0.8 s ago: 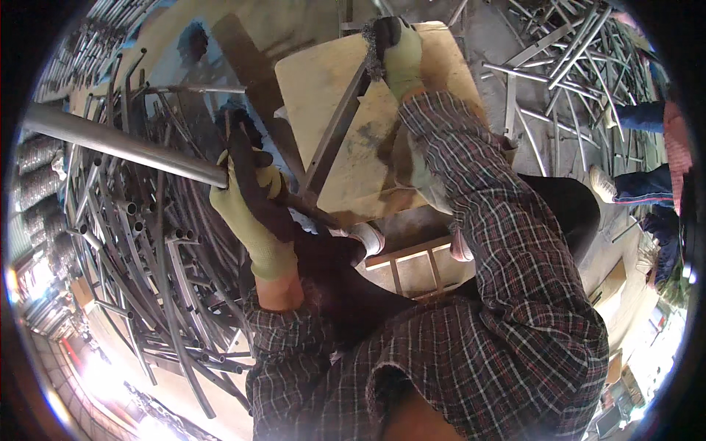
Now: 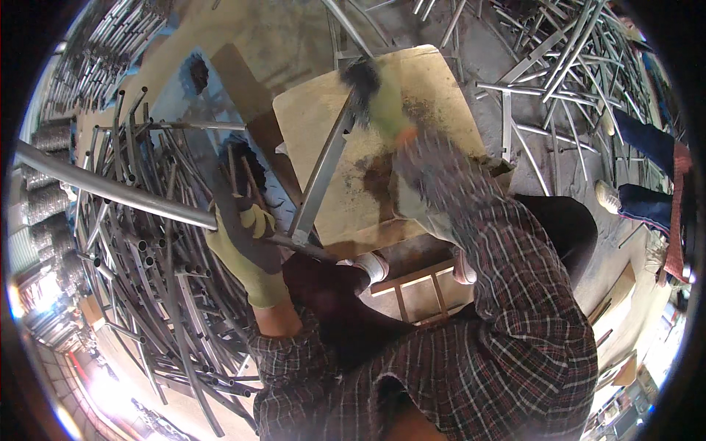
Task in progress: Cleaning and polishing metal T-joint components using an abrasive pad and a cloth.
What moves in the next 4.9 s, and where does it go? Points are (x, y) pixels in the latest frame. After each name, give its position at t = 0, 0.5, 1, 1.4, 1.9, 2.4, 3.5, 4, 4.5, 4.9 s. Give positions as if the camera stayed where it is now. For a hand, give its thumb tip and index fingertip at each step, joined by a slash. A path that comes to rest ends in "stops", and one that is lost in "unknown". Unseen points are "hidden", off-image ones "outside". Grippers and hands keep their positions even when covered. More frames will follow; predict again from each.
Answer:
metal tube frame with flat crossbar: (324, 168) (330, 159) (342, 167) (346, 212) (348, 233) (388, 225) (409, 201) (415, 197) (394, 197) (396, 226)
steel wool abrasive pad: (360, 84) (373, 80) (404, 59) (637, 242) hidden (504, 257) (380, 291) (381, 278) (388, 255) (413, 113)
left hand: (223, 192)/(241, 205) (229, 182)/(245, 192) (279, 187)/(291, 185) (361, 225)/(354, 208) (404, 278)/(406, 263) (442, 293)/(441, 291) (455, 259)/(459, 245) (458, 324)/(463, 317) (468, 287)/(469, 278) (465, 289)/(470, 271)
right hand: (357, 81)/(354, 72) (361, 82)/(362, 73) (412, 30)/(405, 30) (669, 230)/(664, 178) unknown

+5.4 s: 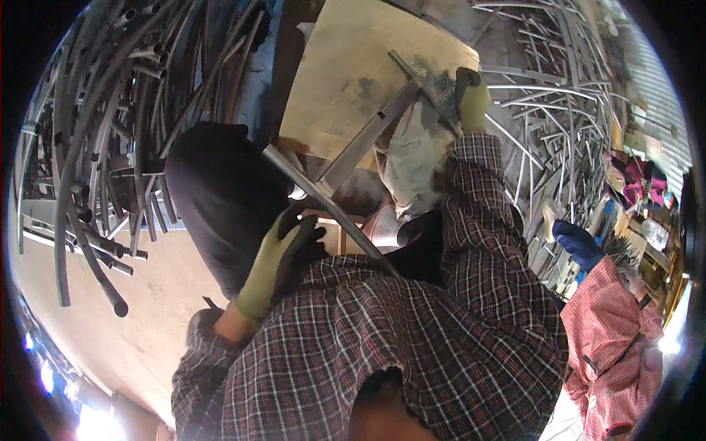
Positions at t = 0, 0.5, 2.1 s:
metal tube frame with flat crossbar: (366, 139) (402, 134) (447, 164)
steel wool abrasive pad: (450, 95) (457, 147) (606, 198)
left hand: (315, 235)/(321, 215) (388, 170)/(403, 182) (462, 204)/(480, 170)
right hand: (465, 76)/(462, 72) (455, 136)/(461, 133) unknown

